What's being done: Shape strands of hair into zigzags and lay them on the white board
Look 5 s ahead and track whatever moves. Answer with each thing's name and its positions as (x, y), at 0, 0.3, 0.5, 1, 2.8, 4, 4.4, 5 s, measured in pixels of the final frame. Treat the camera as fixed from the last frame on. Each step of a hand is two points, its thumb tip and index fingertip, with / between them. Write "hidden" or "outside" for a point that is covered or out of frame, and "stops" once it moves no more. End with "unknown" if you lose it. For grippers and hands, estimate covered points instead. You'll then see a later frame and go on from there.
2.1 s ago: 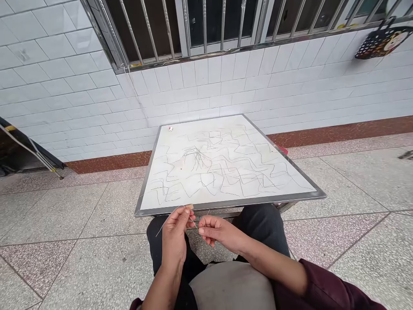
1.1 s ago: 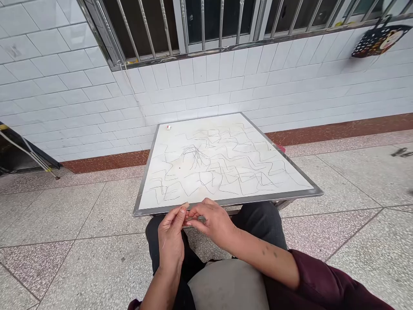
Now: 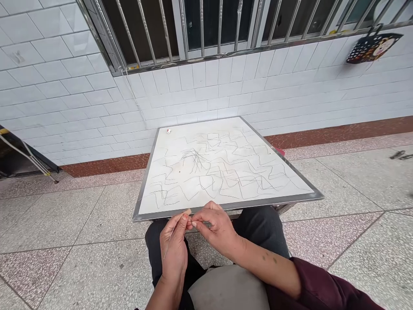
thin dark hair strand: (188, 218) (187, 217) (187, 219) (181, 223) (179, 149) hidden hidden hidden
left hand: (186, 216)/(187, 213) (186, 216)/(186, 211) (185, 216)/(184, 212) (170, 213)/(170, 210) unknown
right hand: (194, 221)/(192, 227) (193, 222)/(191, 225) (192, 224)/(190, 226) (197, 220)/(196, 221) (181, 149)/(180, 149) (162, 170)/(162, 173) (214, 234)/(214, 234) unknown

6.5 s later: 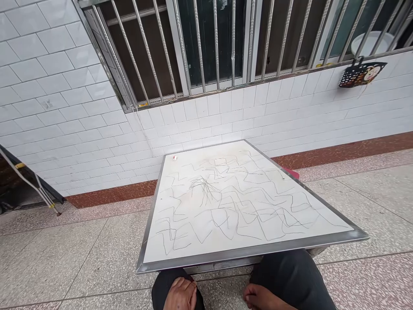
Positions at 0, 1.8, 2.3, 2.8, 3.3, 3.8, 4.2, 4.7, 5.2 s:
thin dark hair strand: hidden (204, 177) (211, 168) (203, 197) (188, 268) (190, 285) (183, 295) (187, 296) (189, 294)
right hand: (242, 305)/(246, 303) (203, 176)/(204, 174) (212, 162)/(211, 164) (201, 193)/(201, 194) (192, 269)/(192, 264) (192, 299)/(195, 293) outside (195, 309)/(194, 309) (197, 307)/(196, 309)

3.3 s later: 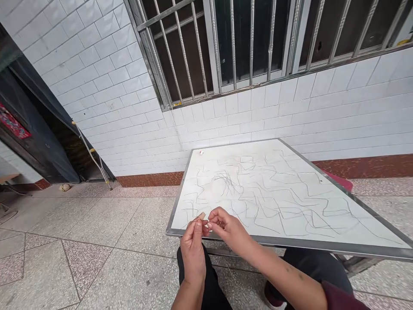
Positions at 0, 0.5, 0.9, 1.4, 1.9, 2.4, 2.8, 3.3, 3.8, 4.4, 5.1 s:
thin dark hair strand: (205, 223) (206, 231) (200, 235) (204, 237) (205, 238) (204, 240) (205, 240) (206, 240) (207, 239) (208, 236) (207, 234)
left hand: (198, 221)/(203, 215) (203, 229)/(201, 223) (196, 224)/(192, 219) (199, 227)/(196, 222) (200, 230)/(198, 225) (199, 230)/(198, 226) (201, 232)/(199, 226) (202, 233)/(200, 227) (206, 234)/(205, 229) (206, 233)/(207, 227) (204, 230)/(203, 227)
right hand: (208, 224)/(209, 222) (207, 237)/(209, 237) (205, 245)/(208, 249) (208, 245)/(208, 248) (209, 247)/(209, 249) (210, 247)/(207, 250) (211, 244)/(209, 248) (211, 245)/(208, 250) (214, 250)/(216, 262) (215, 246)/(215, 249) (214, 239)/(215, 220)

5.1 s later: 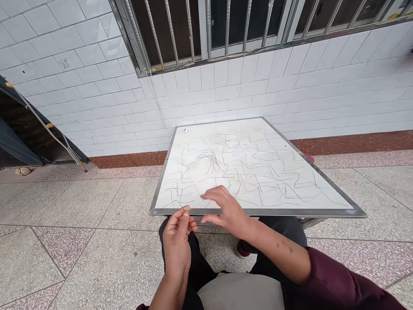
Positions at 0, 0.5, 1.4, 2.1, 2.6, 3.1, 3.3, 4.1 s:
thin dark hair strand: (192, 216) (197, 219) (204, 217) (204, 218) (210, 216) (212, 211) (238, 195) (199, 219)
left hand: (189, 213)/(188, 209) (193, 212)/(192, 212) (207, 218)/(198, 201) (207, 223)/(197, 203) (209, 225)/(201, 205) (207, 228)/(200, 207) (203, 228)/(194, 208) (214, 231)/(216, 226)
right hand: (200, 222)/(201, 202) (201, 222)/(197, 218) (205, 212)/(203, 214) (214, 208)/(205, 208) (217, 206)/(210, 209) (223, 199)/(219, 202) (239, 193)/(235, 194) (200, 213)/(194, 215)

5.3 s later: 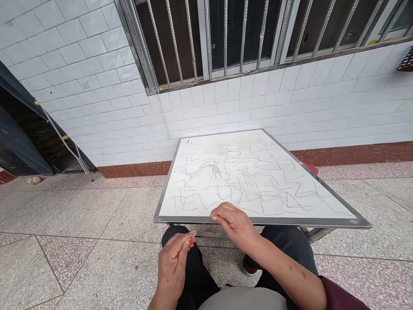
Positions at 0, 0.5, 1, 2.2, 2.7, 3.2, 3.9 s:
thin dark hair strand: (210, 218) (206, 206) (191, 170) (186, 175) stops
left hand: (190, 240)/(196, 234) (180, 235)/(183, 227) unknown
right hand: (215, 215)/(212, 222) (210, 206)/(208, 210) (194, 170)/(194, 172) (187, 178)/(188, 176) (174, 191)/(174, 193) (190, 234)/(188, 237) (198, 224)/(196, 226)

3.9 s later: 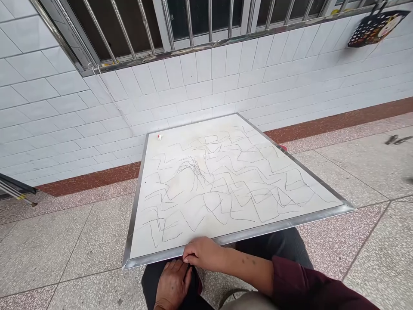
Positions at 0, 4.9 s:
right hand: (186, 262)/(183, 263) (196, 169)/(195, 169)

